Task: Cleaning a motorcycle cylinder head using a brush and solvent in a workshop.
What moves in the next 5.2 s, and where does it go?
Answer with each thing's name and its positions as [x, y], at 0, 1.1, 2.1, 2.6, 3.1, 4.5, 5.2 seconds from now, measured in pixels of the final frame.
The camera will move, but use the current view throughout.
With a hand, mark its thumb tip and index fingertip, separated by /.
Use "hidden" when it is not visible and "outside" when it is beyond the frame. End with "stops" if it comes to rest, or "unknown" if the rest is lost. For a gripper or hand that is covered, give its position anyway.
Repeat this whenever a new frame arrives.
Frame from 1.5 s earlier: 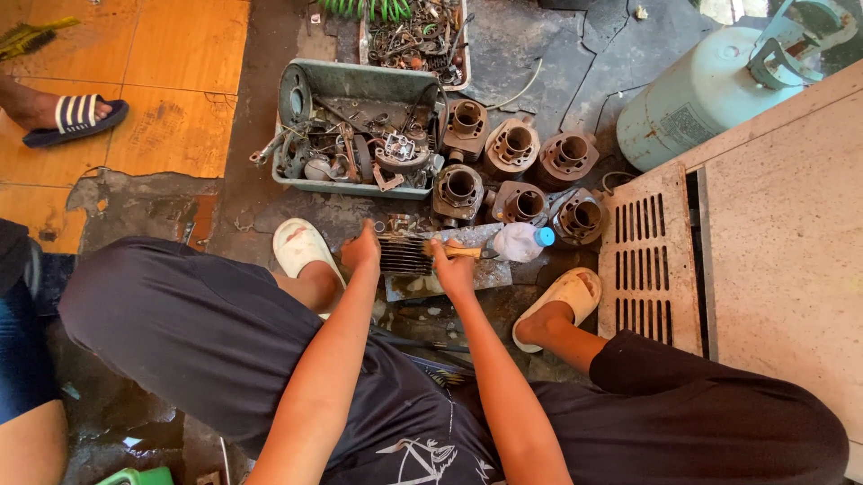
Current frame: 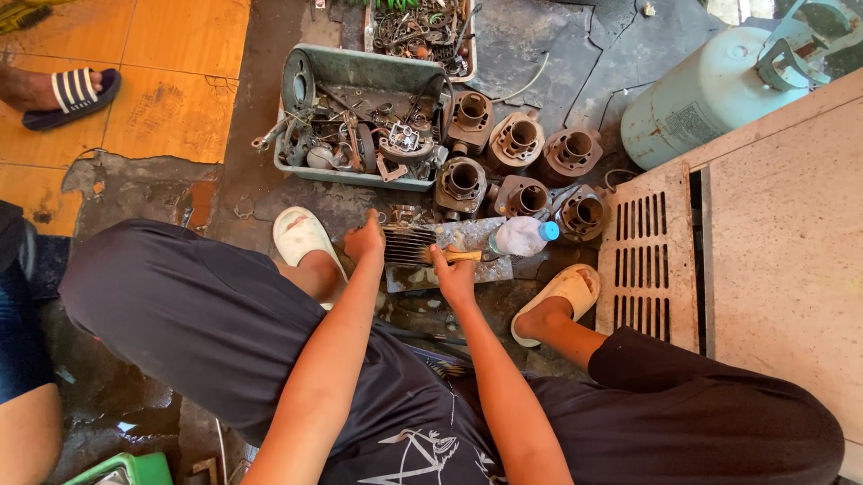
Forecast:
left hand: [373, 209]/[357, 230] [371, 210]/[358, 231] [371, 213]/[355, 233] [371, 212]/[355, 232] [372, 211]/[355, 231] [391, 223]/[371, 228] [396, 200]/[385, 215]
right hand: [435, 245]/[439, 257] [430, 245]/[435, 265] [427, 234]/[430, 248] [432, 241]/[434, 238] [435, 244]/[441, 240] [436, 246]/[427, 243] [440, 258]/[438, 261]

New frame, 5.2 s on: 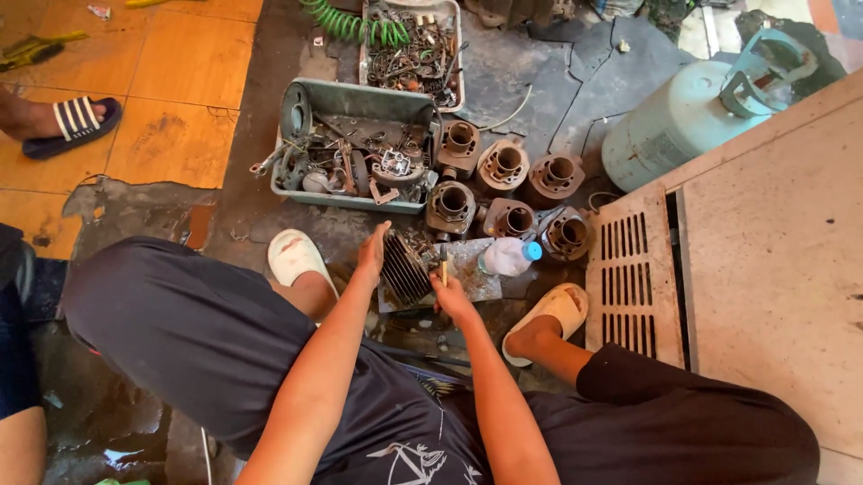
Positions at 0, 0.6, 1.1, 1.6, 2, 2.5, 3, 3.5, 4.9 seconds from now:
finned metal cylinder head: [406, 269] [405, 275] [411, 271] [408, 271] [427, 266] [419, 271] stops
wooden-handled brush: [444, 272] [442, 272] [442, 259] [405, 281] [463, 259] [461, 254] [454, 256] [459, 249] [429, 273]
left hand: [390, 217]/[379, 233] [411, 227]/[393, 244] [396, 230]/[386, 247] [390, 231]/[391, 246] [410, 234]/[403, 246] [403, 234]/[387, 251] [421, 238]/[374, 240] [403, 229]/[381, 245] [396, 237]/[394, 245]
right hand: [433, 274]/[431, 277] [431, 273]/[433, 282] [433, 263]/[434, 282] [401, 301]/[434, 266] [428, 273]/[450, 259] [426, 266]/[443, 263] [443, 251]/[448, 277] [453, 250]/[454, 261] [419, 274]/[413, 274]

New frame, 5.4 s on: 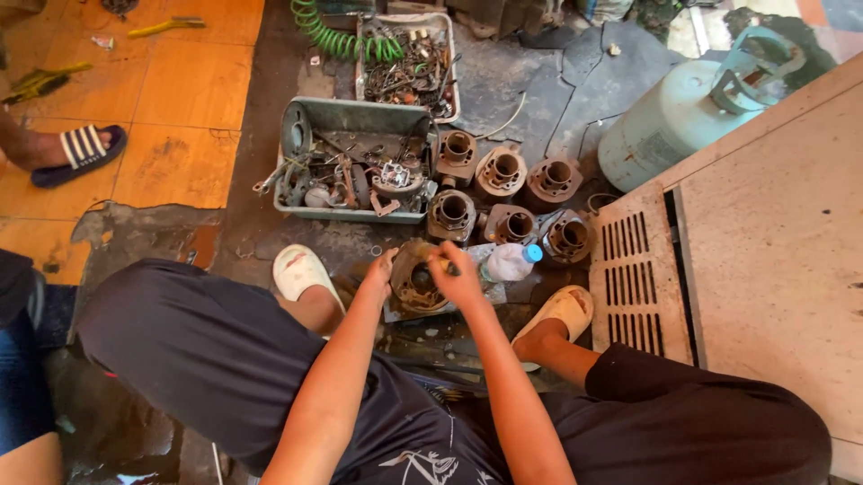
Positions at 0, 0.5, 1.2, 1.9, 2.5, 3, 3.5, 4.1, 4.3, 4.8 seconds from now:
right hand: [428, 261]/[427, 259] [421, 267]/[419, 270] [445, 271]/[451, 270] [439, 256]/[442, 255] [429, 257]/[435, 258] [429, 256]/[433, 258] [435, 254]/[435, 260] [444, 249]/[436, 245] [450, 245]/[442, 244] [429, 271]/[435, 273]

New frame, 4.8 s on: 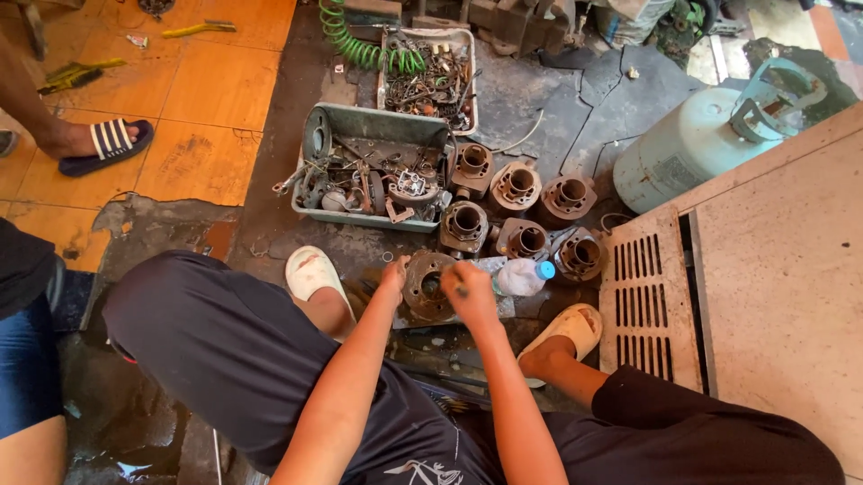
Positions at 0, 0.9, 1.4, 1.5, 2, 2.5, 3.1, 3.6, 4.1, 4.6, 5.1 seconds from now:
wooden-handled brush: [454, 284] [456, 277] [446, 275] [436, 282] [449, 271] [455, 269] [439, 280] [459, 274] [473, 270] [478, 269] [456, 264]
right hand: [443, 278]/[449, 280] [433, 272]/[435, 268] [430, 270]/[429, 265] [421, 283]/[419, 277] [433, 278]/[431, 274] [432, 264]/[430, 260] [421, 287]/[419, 283] [445, 280]/[443, 285] [459, 267]/[457, 269] [454, 265]/[454, 270] [435, 263]/[436, 261]

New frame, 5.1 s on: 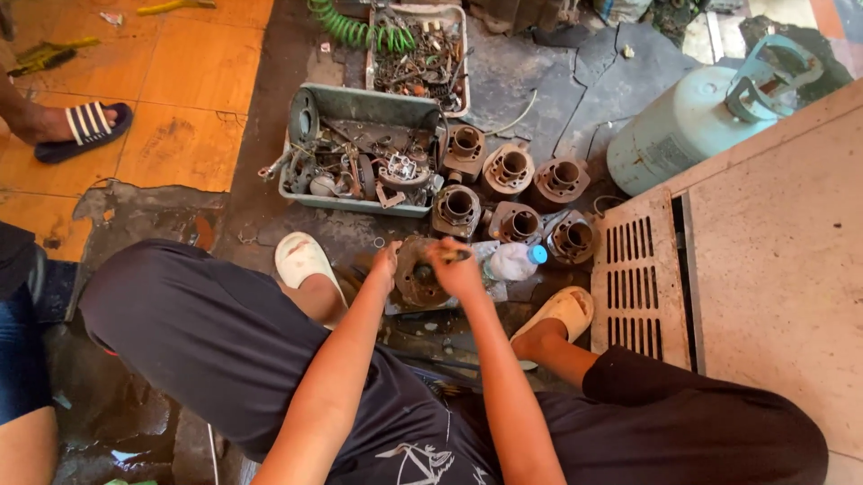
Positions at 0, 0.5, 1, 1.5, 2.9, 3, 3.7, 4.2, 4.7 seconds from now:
wooden-handled brush: [449, 255] [454, 255] [460, 250] [441, 266] [460, 249] [454, 253] [433, 282] [431, 276] [479, 263]
left hand: [399, 242]/[398, 252] [401, 243]/[399, 253] [401, 242]/[401, 251] [399, 240]/[401, 252] [415, 235]/[401, 244] [416, 235]/[401, 244] [422, 236]/[400, 244] stops
right hand: [429, 254]/[429, 253] [437, 253]/[442, 256] [446, 244]/[441, 237] [427, 260]/[422, 258] [450, 247]/[447, 246] [446, 252]/[441, 253] [427, 289]/[433, 298] [430, 289]/[435, 293] [463, 265]/[462, 268]

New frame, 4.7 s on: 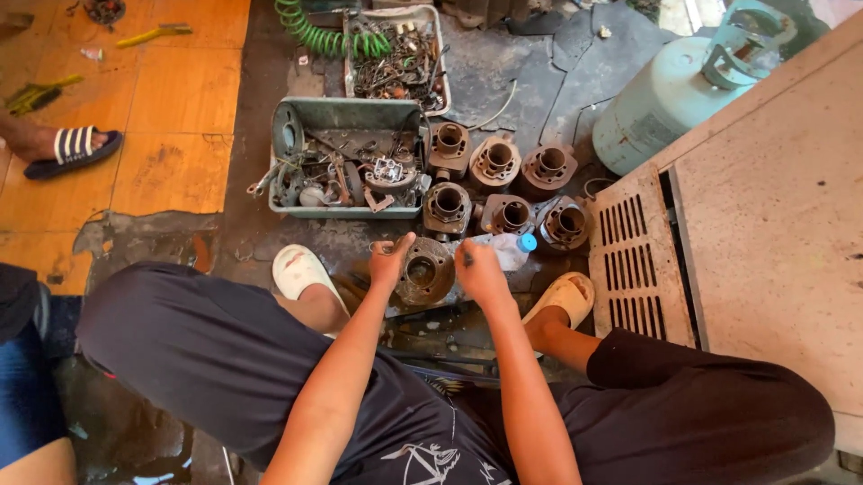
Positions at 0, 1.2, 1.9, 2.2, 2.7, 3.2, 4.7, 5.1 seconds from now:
wooden-handled brush: [467, 257] [458, 270] [452, 295] [483, 305] [465, 303] [447, 305] [438, 308] [465, 299]
right hand: [451, 261]/[451, 264] [440, 279]/[440, 283] [445, 294]/[442, 292] [465, 291]/[469, 290] [473, 297]/[470, 300] [462, 297]/[460, 301] [450, 301]/[448, 306] [475, 291]/[472, 298]

